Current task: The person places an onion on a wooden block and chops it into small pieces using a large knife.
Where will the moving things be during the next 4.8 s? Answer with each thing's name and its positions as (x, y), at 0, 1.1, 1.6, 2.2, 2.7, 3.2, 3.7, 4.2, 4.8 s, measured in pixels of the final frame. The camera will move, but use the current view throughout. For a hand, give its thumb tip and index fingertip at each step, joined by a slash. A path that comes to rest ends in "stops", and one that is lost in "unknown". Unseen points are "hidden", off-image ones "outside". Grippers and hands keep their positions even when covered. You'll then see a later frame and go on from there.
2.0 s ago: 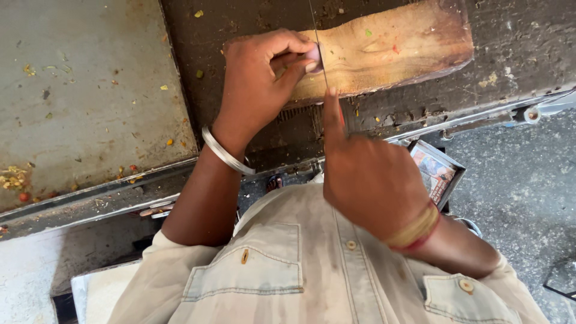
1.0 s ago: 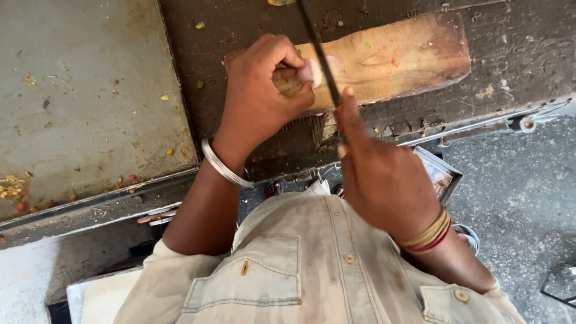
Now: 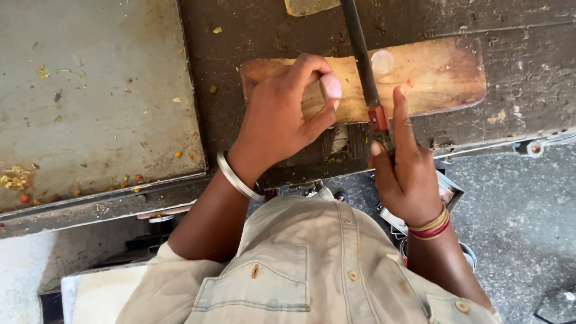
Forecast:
large knife with red handle: (368, 83) (346, 80) (343, 84) (346, 81) (341, 86) (350, 107) (338, 88) (348, 95) (345, 98)
left hand: (334, 105)/(326, 74) (339, 98)/(328, 84) (333, 100)/(326, 83) (330, 100)/(324, 87) (330, 96)/(323, 85) (332, 92)/(322, 82) (330, 94)/(323, 79) (327, 93)/(318, 81) (326, 92)/(315, 82)
right hand: (378, 145)/(406, 90) (353, 147)/(368, 98) (350, 149)/(364, 97) (354, 149)/(366, 99) (350, 154)/(361, 103) (361, 197)/(365, 127) (349, 169)/(351, 106) (358, 170)/(366, 106) (361, 163)/(365, 103)

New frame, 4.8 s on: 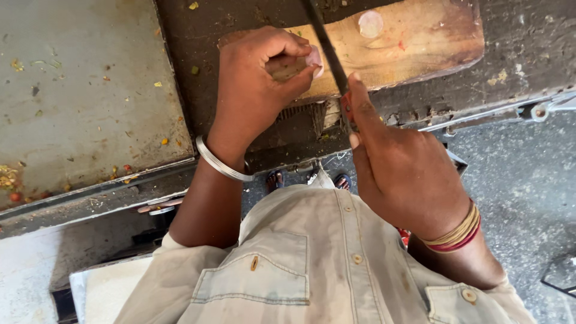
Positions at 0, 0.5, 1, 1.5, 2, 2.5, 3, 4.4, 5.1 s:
large knife with red handle: (337, 70) (335, 80) (329, 79) (319, 65) (355, 47) (355, 45) (316, 62) (323, 57) (318, 58)
small peeled red onion: (313, 59) (312, 61) (311, 59) (314, 61) (301, 63) (312, 69) (307, 72) (303, 73) (302, 71)
left hand: (317, 66)/(304, 55) (316, 64)/(303, 58) (314, 61)/(307, 54) (318, 62)/(307, 53) (306, 68)/(289, 56) (303, 79)/(307, 58) (304, 83)/(306, 64) (307, 82)/(301, 71) (306, 80)/(300, 68)
right hand: (358, 142)/(361, 75) (361, 162)/(357, 97) (349, 154)/(348, 93) (329, 141)/(335, 81) (354, 116)/(372, 61) (362, 119)/(378, 60) (335, 132)/(341, 76) (335, 122)/(343, 71) (332, 125)/(340, 76)

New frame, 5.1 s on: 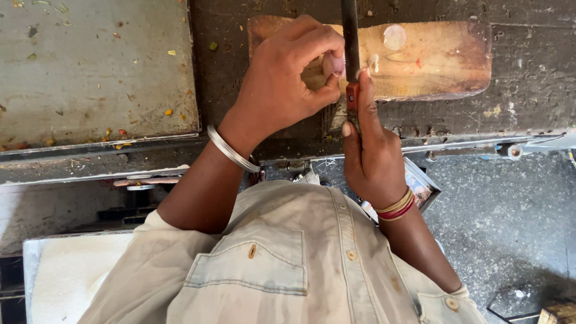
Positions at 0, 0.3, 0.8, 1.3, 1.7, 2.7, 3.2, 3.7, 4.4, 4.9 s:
large knife with red handle: (352, 56) (346, 59) (352, 59) (356, 80) (374, 100) (345, 77) (343, 78) (339, 77) (357, 59) (349, 59)
round onion slice: hidden hidden hidden hidden hidden hidden hidden hidden (364, 35) (346, 40)
left hand: (335, 75)/(334, 61) (335, 75)/(334, 56) (337, 77)/(336, 60) (335, 79)/(335, 63) (340, 76)/(337, 62) (338, 65)/(329, 61) (339, 68)/(331, 58) (337, 64)/(325, 55) stops
right hand: (350, 124)/(372, 77) (348, 131)/(367, 77) (351, 131)/(370, 77) (366, 159)/(376, 102) (406, 185)/(401, 122) (354, 139)/(361, 83) (343, 137)/(357, 80) (347, 136)/(348, 82) (361, 123)/(378, 67) (352, 124)/(367, 72)

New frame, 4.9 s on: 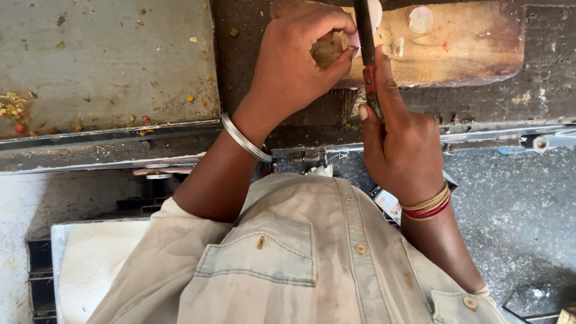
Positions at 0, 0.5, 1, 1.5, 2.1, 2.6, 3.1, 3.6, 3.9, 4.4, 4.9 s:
left hand: (352, 48)/(349, 33) (353, 47)/(346, 36) (354, 60)/(336, 23) (354, 58)/(338, 24) (353, 55)/(338, 13) (354, 47)/(333, 17) (350, 64)/(337, 4) (342, 61)/(339, 26) (348, 69)/(351, 30) (360, 57)/(348, 30) (345, 58)/(342, 37)
right hand: (367, 111)/(386, 55) (367, 113)/(382, 53) (364, 117)/(376, 56) (368, 117)/(379, 58) (370, 114)/(381, 59) (369, 114)/(382, 59) (374, 115)/(390, 58) (376, 110)/(393, 52) (374, 107)/(391, 52) (371, 103)/(397, 47) (366, 110)/(385, 56)

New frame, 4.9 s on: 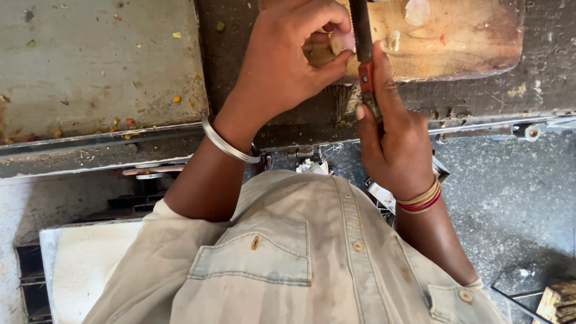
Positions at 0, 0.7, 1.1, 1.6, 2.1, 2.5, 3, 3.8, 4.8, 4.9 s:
large knife with red handle: (363, 38) (362, 42) (363, 40) (361, 42) (362, 43) (367, 44) (363, 43) (370, 61) (365, 50) (364, 47)
left hand: (344, 52)/(342, 30) (345, 51)/(338, 42) (340, 55)/(338, 43) (342, 54)/(335, 42) (343, 51)/(337, 44) (338, 45)/(337, 40) (338, 45)/(336, 45) (336, 40)/(334, 35) (343, 46)/(341, 37) (344, 45)/(342, 35)
right hand: (364, 107)/(386, 51) (364, 106)/(385, 51) (364, 104)/(385, 47) (363, 107)/(383, 49) (364, 107)/(387, 54) (369, 109)/(390, 52) (366, 107)/(389, 54) (391, 138)/(393, 77) (386, 121)/(386, 61) (383, 118)/(383, 56)

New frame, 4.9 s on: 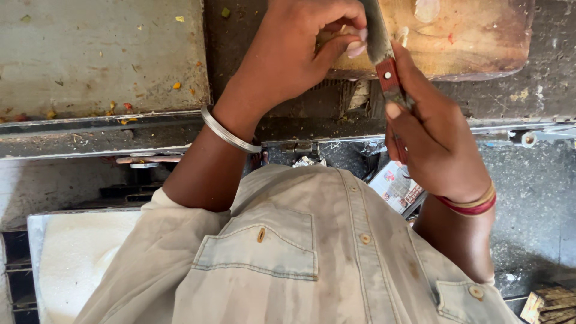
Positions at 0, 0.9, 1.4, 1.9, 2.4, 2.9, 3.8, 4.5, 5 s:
large knife with red handle: (378, 38) (367, 37) (365, 39) (360, 40) (346, 54) (388, 26) (426, 28) (380, 45) (356, 53)
small peeled red onion: (356, 41) (350, 41) (350, 41) (349, 39) (348, 37) (341, 31) (340, 20) (342, 22) (355, 18)
round onion slice: (428, 9) (428, 9) (428, 9) (428, 9) (428, 9) (428, 9) (428, 9) (372, 4) outside
left hand: (357, 36)/(356, 25) (348, 36)/(349, 22) (353, 37)/(348, 21) (347, 32)/(347, 18) (346, 35)/(346, 22) (341, 46)/(341, 21) (341, 38)/outside (343, 38)/outside (366, 34)/(360, 16)
right hand: (394, 111)/(397, 48) (371, 104)/(389, 42) (367, 106)/(386, 45) (361, 107)/(382, 44) (352, 110)/(362, 50) (383, 91)/(412, 36) (427, 95)/(438, 52) (398, 105)/(388, 68) (361, 99)/(365, 55)

